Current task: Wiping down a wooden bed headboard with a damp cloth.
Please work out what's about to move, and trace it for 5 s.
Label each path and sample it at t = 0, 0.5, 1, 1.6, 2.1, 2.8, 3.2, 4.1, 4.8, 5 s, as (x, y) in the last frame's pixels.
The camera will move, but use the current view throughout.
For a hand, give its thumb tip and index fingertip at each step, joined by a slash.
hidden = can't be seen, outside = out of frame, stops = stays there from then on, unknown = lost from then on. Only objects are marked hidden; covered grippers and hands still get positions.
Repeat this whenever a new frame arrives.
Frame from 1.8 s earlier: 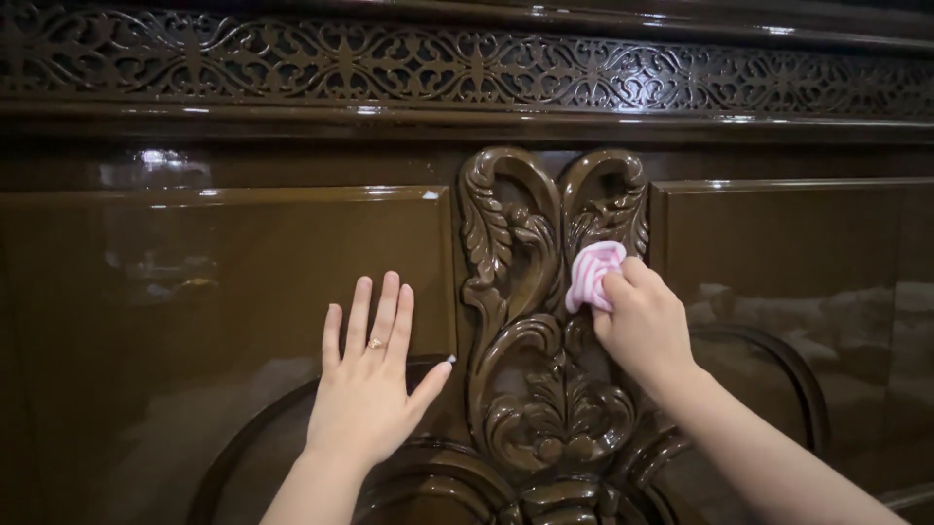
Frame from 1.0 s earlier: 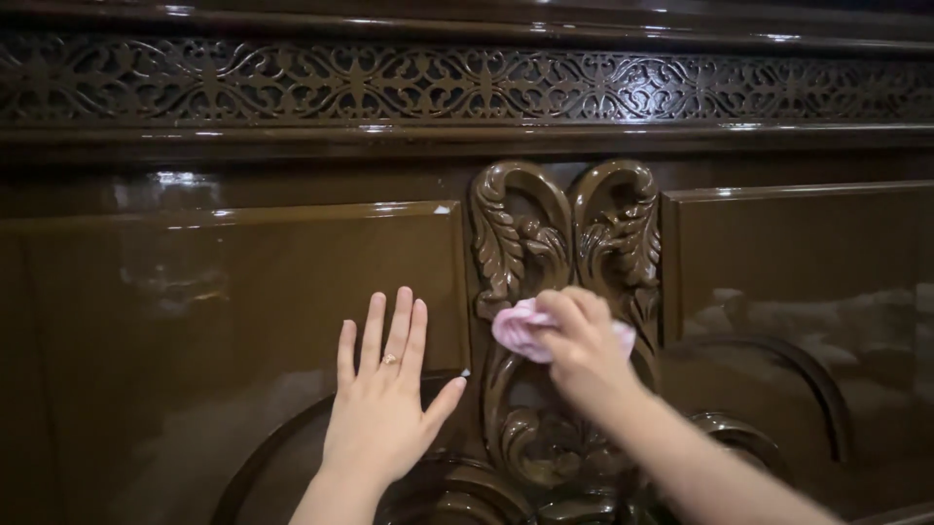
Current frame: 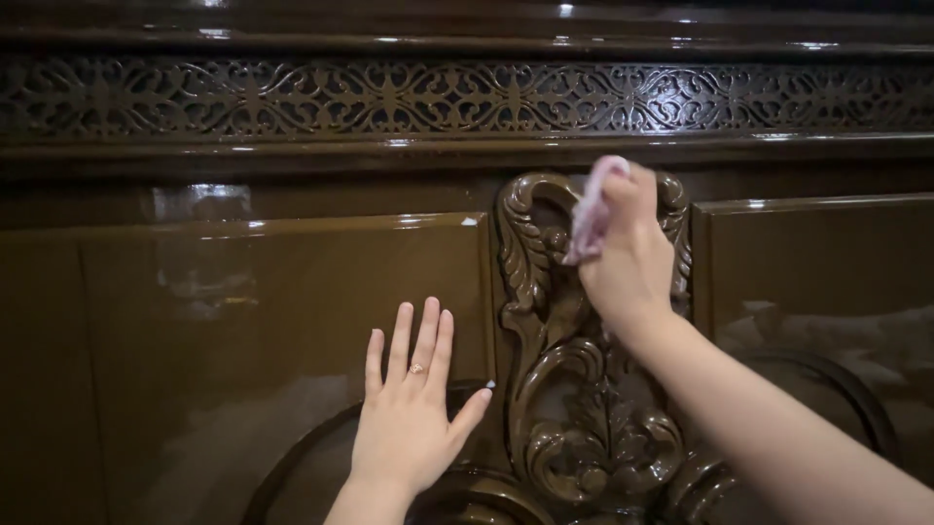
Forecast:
pink and white striped cloth: (593, 211) (529, 241) (552, 269) (531, 213) (524, 219) (521, 328) (528, 364) (532, 465) (541, 420) (546, 426)
left hand: (485, 391)/(441, 311) (484, 394)/(439, 314) (483, 395)/(439, 313) (480, 389)/(437, 310) (476, 390)/(435, 312) (475, 391)/(433, 314) (474, 392)/(436, 316) (479, 399)/(438, 323) (475, 408)/(434, 330) (474, 408)/(434, 330)
right hand: (586, 238)/(596, 194) (490, 284)/(490, 231) (522, 309)/(499, 264) (497, 209)/(492, 186) (506, 216)/(504, 188) (507, 332)/(496, 294) (512, 368)/(499, 339) (497, 476)/(498, 454) (533, 433)/(543, 394) (503, 468)/(530, 420)

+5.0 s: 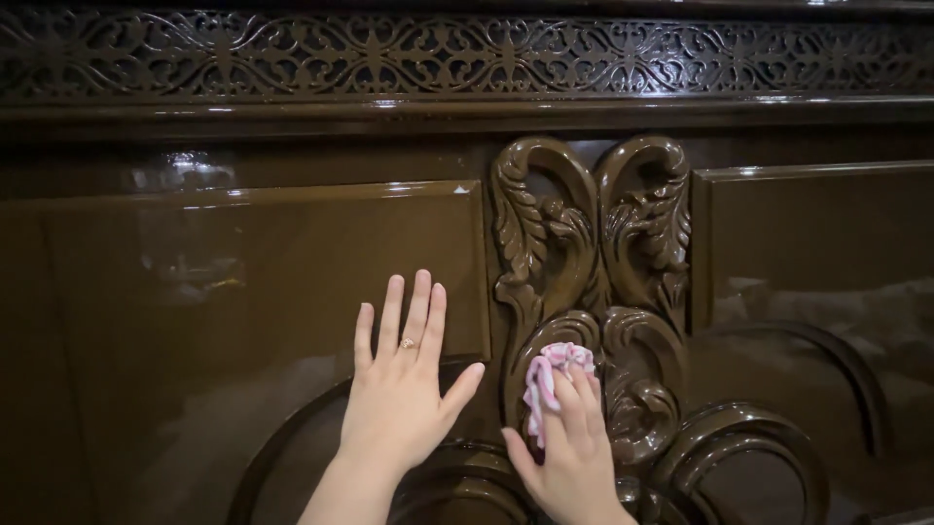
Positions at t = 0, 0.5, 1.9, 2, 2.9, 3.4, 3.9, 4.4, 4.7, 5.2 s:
pink and white striped cloth: (555, 385) (540, 388) (540, 395) (533, 400) (637, 376) (707, 370) (637, 413) (654, 443) (647, 453) (642, 450)
left hand: (478, 367)/(433, 284) (475, 363)/(429, 279) (479, 355)/(431, 269) (477, 355)/(431, 269) (479, 351)/(430, 265) (479, 353)/(430, 268) (477, 358)/(428, 271) stops
right hand: (509, 429)/(538, 379) (515, 426)/(519, 408) (521, 394)/(527, 376) (512, 384)/(527, 380) (627, 370)/(638, 348) (692, 364)/(699, 344) (654, 457)/(623, 375) (646, 434)/(624, 378) (660, 480)/(633, 396) (662, 476)/(638, 415)

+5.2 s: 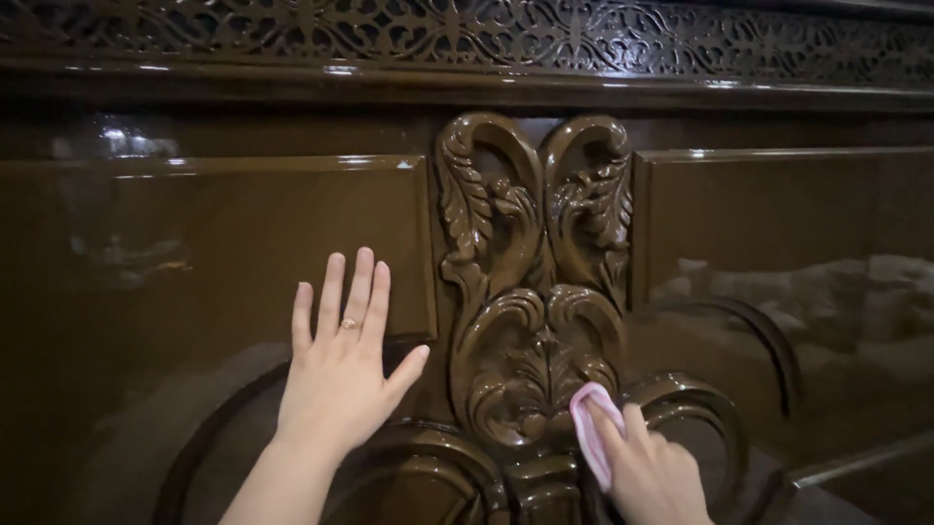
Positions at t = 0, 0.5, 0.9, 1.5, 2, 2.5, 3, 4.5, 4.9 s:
pink and white striped cloth: (594, 429) (597, 464) (501, 462) (489, 446) (502, 416) (501, 406) (509, 409) (538, 418) (569, 503)
left hand: (424, 350)/(376, 263) (424, 349)/(373, 262) (418, 347)/(368, 261) (415, 351)/(365, 264) (409, 353)/(361, 265) (418, 352)/(372, 263) (422, 358)/(378, 266) (454, 487)/(419, 404) (457, 489)/(419, 407)
right hand: (612, 452)/(591, 395) (583, 457)/(581, 404) (509, 447)/(500, 406) (507, 457)/(511, 412) (513, 417)/(495, 375) (529, 414)/(523, 397) (535, 413)/(531, 398) (558, 415)/(531, 374) (584, 508)/(564, 471)

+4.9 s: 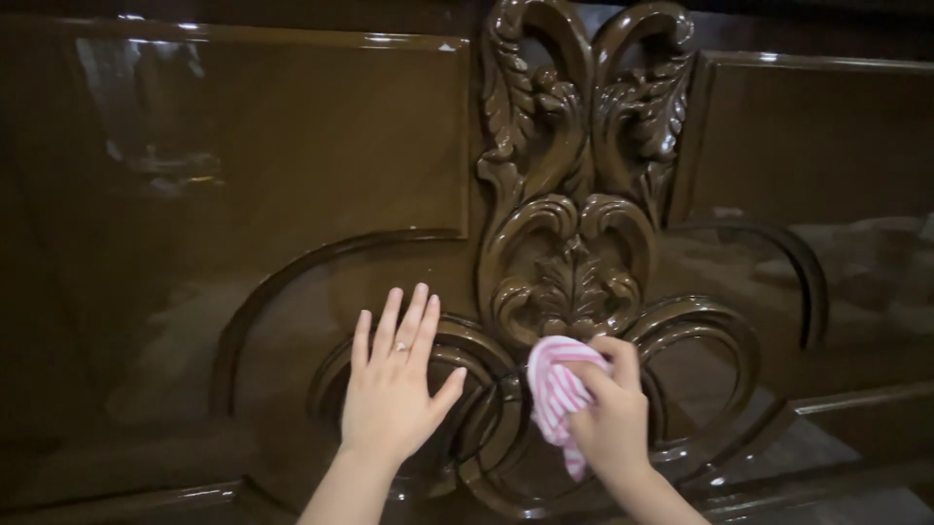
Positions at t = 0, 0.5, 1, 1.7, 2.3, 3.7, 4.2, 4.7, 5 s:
pink and white striped cloth: (563, 392) (682, 325) (656, 335) (759, 322) (711, 279) (779, 434) (659, 442) (662, 391) (634, 375)
left hand: (462, 371)/(431, 297) (469, 366)/(436, 296) (473, 359)/(439, 291) (529, 362)/(512, 296) (598, 359)/(606, 297) (621, 344)/(632, 287) (582, 432)/(574, 371) (564, 432)/(550, 372) (545, 447)/(516, 386)
right hand: (577, 398)/(562, 365) (714, 300)/(741, 281) (659, 320)/(661, 297) (798, 288)/(779, 302) (720, 235)/(723, 243) (743, 415)/(763, 412) (667, 414)/(660, 434) (668, 389)/(682, 384) (627, 390)/(634, 354)

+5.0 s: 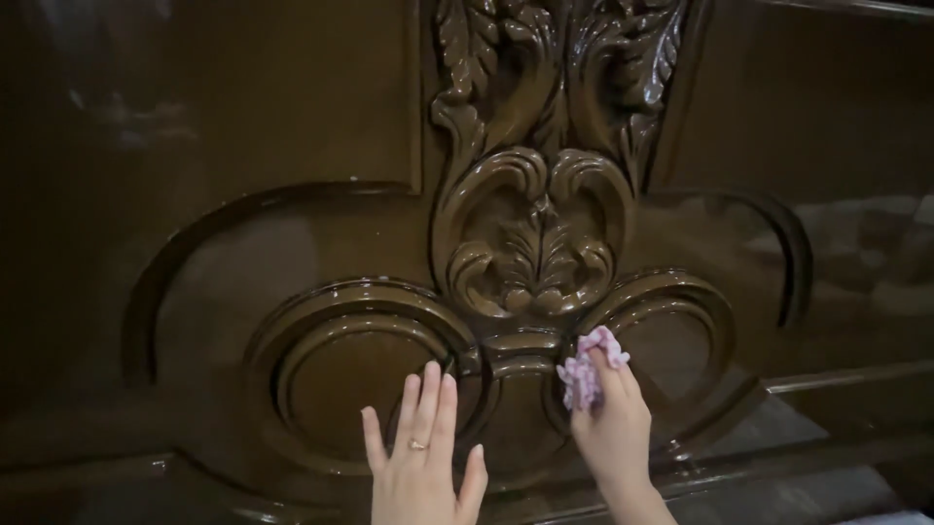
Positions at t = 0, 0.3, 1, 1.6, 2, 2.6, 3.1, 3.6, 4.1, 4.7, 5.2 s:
pink and white striped cloth: (590, 370) (595, 384) (569, 389) (581, 369) (513, 355) (506, 354) (493, 378) (452, 445) (479, 384) (529, 467) (473, 485)
left hand: (474, 451)/(443, 381) (471, 463)/(439, 393) (466, 472)/(436, 398) (459, 482)/(432, 401) (446, 481)/(409, 405) (414, 478)/(376, 403) (424, 478)/(384, 404) (409, 491)/(369, 418) (407, 495)/(365, 423) (407, 513)/(372, 439) (414, 508)/(378, 436)
right hand: (581, 388)/(592, 347) (594, 394)/(600, 360) (559, 395)/(570, 373) (585, 371)/(603, 354) (492, 385)/(495, 333) (507, 375)/(507, 332) (483, 405)/(486, 363) (444, 481)/(440, 440) (451, 409)/(466, 359) (503, 477)/(548, 440) outside/(497, 509)

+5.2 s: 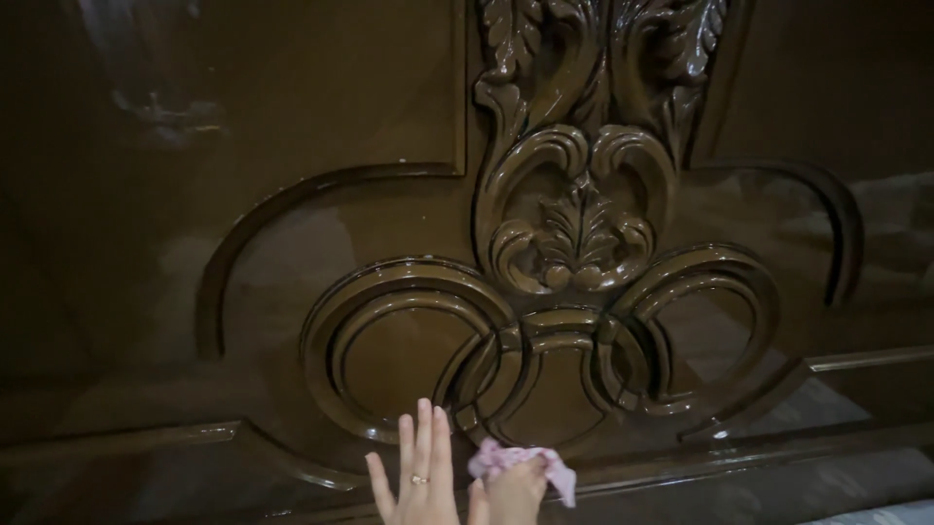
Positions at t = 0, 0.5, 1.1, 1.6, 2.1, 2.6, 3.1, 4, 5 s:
pink and white striped cloth: (521, 465) (491, 448) (644, 470) (529, 492) (554, 489) (565, 429) (513, 387) (493, 404) (443, 410)
left hand: (469, 484)/(431, 412) (460, 489)/(418, 412) (466, 496)/(426, 416) (469, 493)/(429, 429) (463, 508)/(425, 426) (448, 498)/(405, 423) (433, 500)/(387, 431) (416, 501)/(368, 426) (403, 498)/(351, 426)
right hand: (503, 511)/(547, 490) (481, 459)/(498, 436) (645, 475)/(652, 454) (480, 504)/(501, 486) (541, 514)/(542, 494) (558, 429)/(575, 413) (502, 418)/(499, 374) (475, 428)/(479, 373) (442, 418)/(446, 404)

